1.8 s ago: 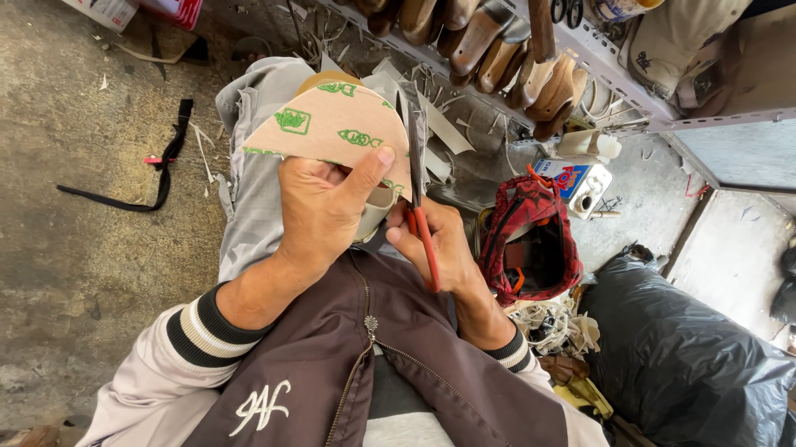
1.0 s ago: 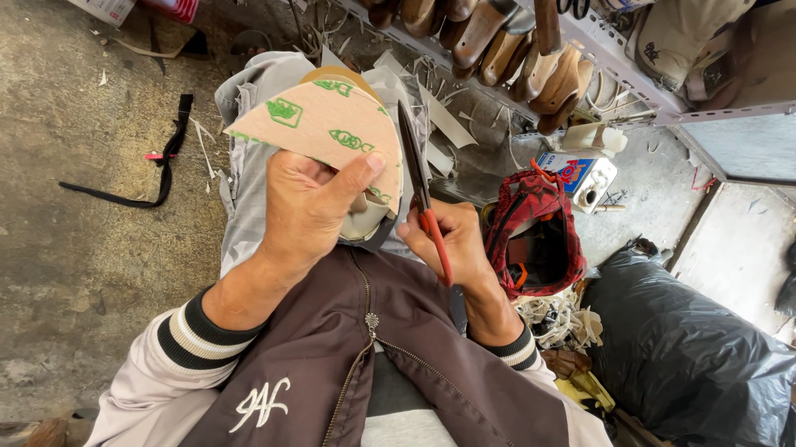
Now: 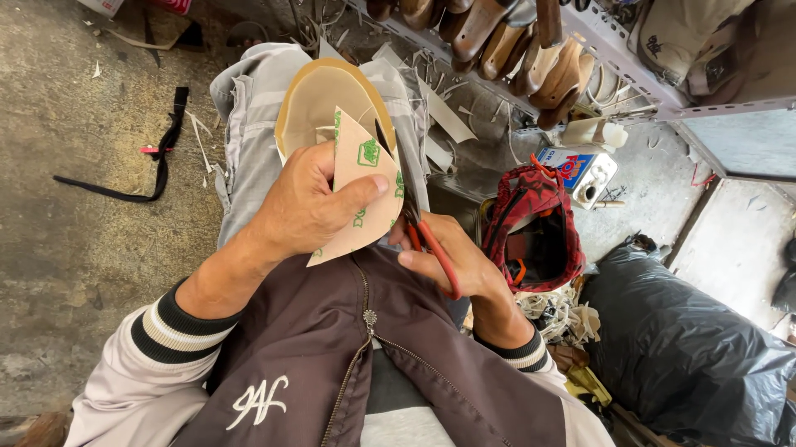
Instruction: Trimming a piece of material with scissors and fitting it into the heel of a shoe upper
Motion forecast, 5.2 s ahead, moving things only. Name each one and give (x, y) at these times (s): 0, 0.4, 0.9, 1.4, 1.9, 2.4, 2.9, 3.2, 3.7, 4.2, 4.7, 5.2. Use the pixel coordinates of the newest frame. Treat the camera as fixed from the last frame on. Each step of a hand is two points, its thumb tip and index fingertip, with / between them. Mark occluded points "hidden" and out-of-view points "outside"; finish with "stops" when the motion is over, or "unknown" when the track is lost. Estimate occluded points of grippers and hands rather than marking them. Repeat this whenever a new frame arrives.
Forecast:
pink sheet piece with green print: (366, 186) (364, 188) (340, 116) (340, 89) (315, 103) (331, 174) (379, 201) (375, 189) (359, 177) (358, 166) (365, 164) (360, 158)
red-handled scissors: (414, 221) (415, 217) outside outside stops
beige, white and navy shoe upper: (326, 124) (326, 124) (326, 124) (326, 124) (343, 162) (371, 151) (406, 151) (407, 143) (385, 124) (383, 117) (391, 112) (390, 110)
left hand: (388, 180)/(368, 194) (382, 179)/(363, 192) (324, 114)/(340, 122) (338, 100)/(342, 90) (288, 106)/(283, 104) (296, 110)/(303, 115) (367, 149)/(363, 130) (366, 149)/(368, 131) (363, 135)/(364, 131) outside outside outside
right hand: (400, 257)/(396, 245) (399, 251)/(403, 251) (535, 21)/(548, 34) (386, 96)/(390, 66) (344, 105)/(350, 102) (376, 173)/(377, 177) (407, 200)/(405, 202) (405, 193)/(402, 193) (388, 173)/(388, 179) (386, 165)/(385, 170) (393, 164)/(387, 165) (391, 163)/(382, 164)

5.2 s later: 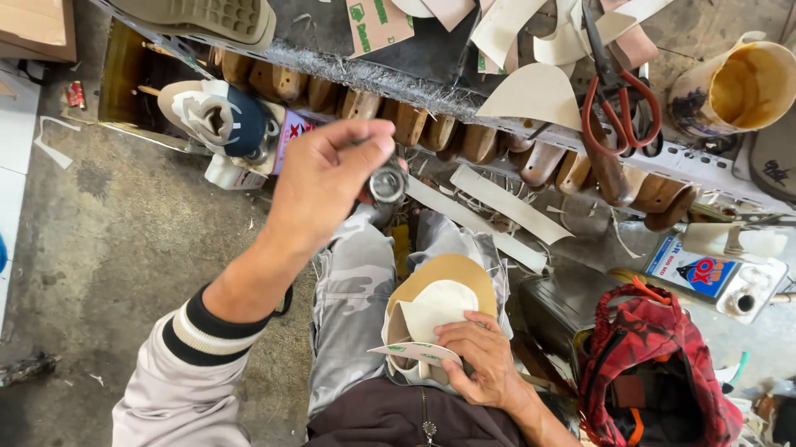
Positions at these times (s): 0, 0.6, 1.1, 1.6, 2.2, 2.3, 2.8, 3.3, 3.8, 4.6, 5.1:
pink sheet piece with green print: (417, 351) (418, 351) (419, 350) (419, 351) (420, 350) (419, 350) (423, 350) (427, 355) (544, 275) (446, 298) (448, 299)
beige, white and navy shoe upper: (438, 315) (438, 315) (440, 315) (439, 315) (441, 316) (441, 316) (442, 313) (446, 312) (448, 334) stops
dark wristwatch: (387, 184) (400, 203) (399, 204) (395, 204) (396, 201) (396, 200) (373, 7) hidden hidden hidden hidden
left hand: (389, 147)/(395, 128) (399, 165)/(407, 157) (393, 167)/(401, 159) (392, 170)/(398, 161) (392, 171)/(397, 165) (391, 170)/(395, 159) outside (416, 184)/(412, 182) (431, 320)/(425, 309) (431, 326)/(426, 317) (428, 309)/(425, 315)
right hand: (445, 358)/(439, 351) (445, 357)/(441, 352) (446, 357)/(442, 351) (446, 357)/(442, 351) (447, 358)/(443, 351) (447, 358)/(443, 351) (451, 358)/(446, 349) (454, 365)/(453, 360) (552, 305)/(558, 286) (473, 300)/(476, 281) (490, 330)/(502, 316)

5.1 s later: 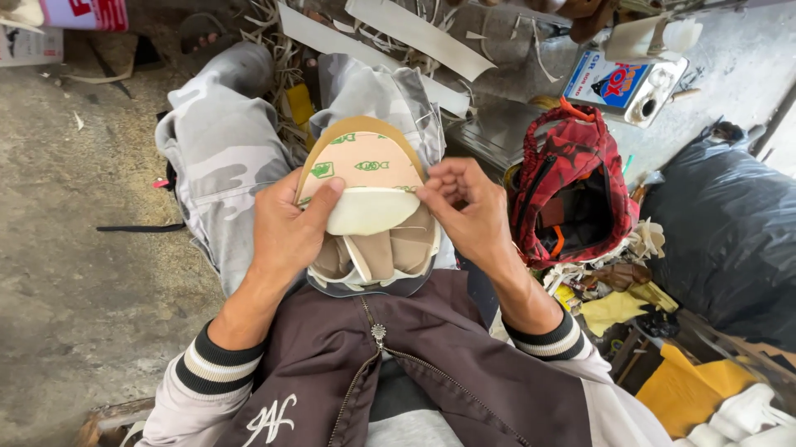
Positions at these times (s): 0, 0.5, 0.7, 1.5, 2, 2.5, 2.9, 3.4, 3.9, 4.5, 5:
pink sheet piece with green print: (363, 163) (376, 180) (380, 219) (375, 202) (372, 192) (377, 133) (439, 122) (395, 186) stops
beige, white and navy shoe upper: (368, 211) (380, 225) (383, 253) (393, 384) (378, 240) (380, 209) (72, 318) hidden hidden outside outside
left hand: (341, 181)/(338, 190) (350, 200)/(348, 200) (352, 243)/(347, 232) (355, 417)/(357, 416) (319, 278)/(297, 220) (356, 275)/(335, 220) (156, 399)/(51, 355) (385, 320)/(477, 341) unknown
right hand: (420, 188)/(431, 169) (400, 192)/(413, 155) (423, 224)/(435, 201) (471, 393)/(449, 393) (431, 203)/(440, 171) (398, 159)/(417, 148) (438, 160)/(427, 143) (421, 209)/(409, 195) stops

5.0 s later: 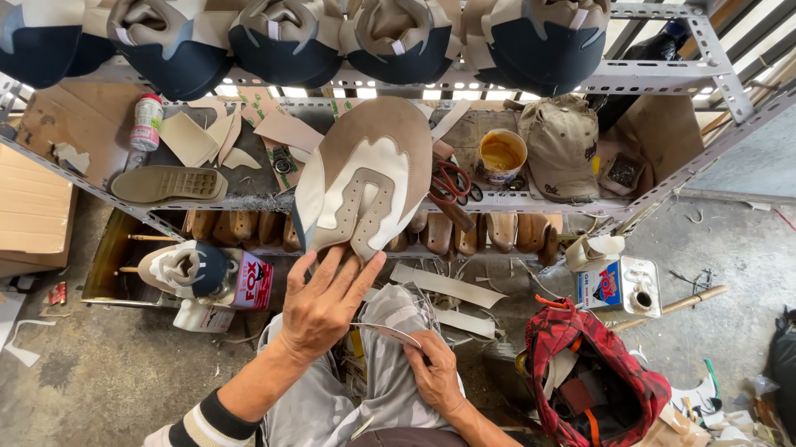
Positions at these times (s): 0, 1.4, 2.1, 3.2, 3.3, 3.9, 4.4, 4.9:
pink sheet piece with green print: (388, 332) (473, 156) (486, 324) (377, 325) (377, 326) (374, 317) (385, 341) (383, 348)
beige, white and navy shoe upper: (364, 180) (279, 66) hidden hidden hidden hidden hidden hidden
beige, white and navy shoe upper: hidden (472, 82) (385, 371) (379, 362) (377, 359) (374, 346) (385, 374) (385, 387)
left hand: (359, 270)/(382, 254) (293, 82)/(274, 49) (357, 359)/(362, 337) (352, 331)/(365, 345) (351, 328)/(365, 343) (365, 324)/(369, 320) (364, 349)/(363, 361) (369, 366)/(367, 360)
right hand: (409, 345)/(402, 340) (498, 163)/(503, 163) (496, 350)/(495, 340) (400, 329)/(401, 305) (399, 329)/(401, 305) (396, 324)/(406, 293) (410, 350)/(411, 347) (400, 360)/(405, 350)

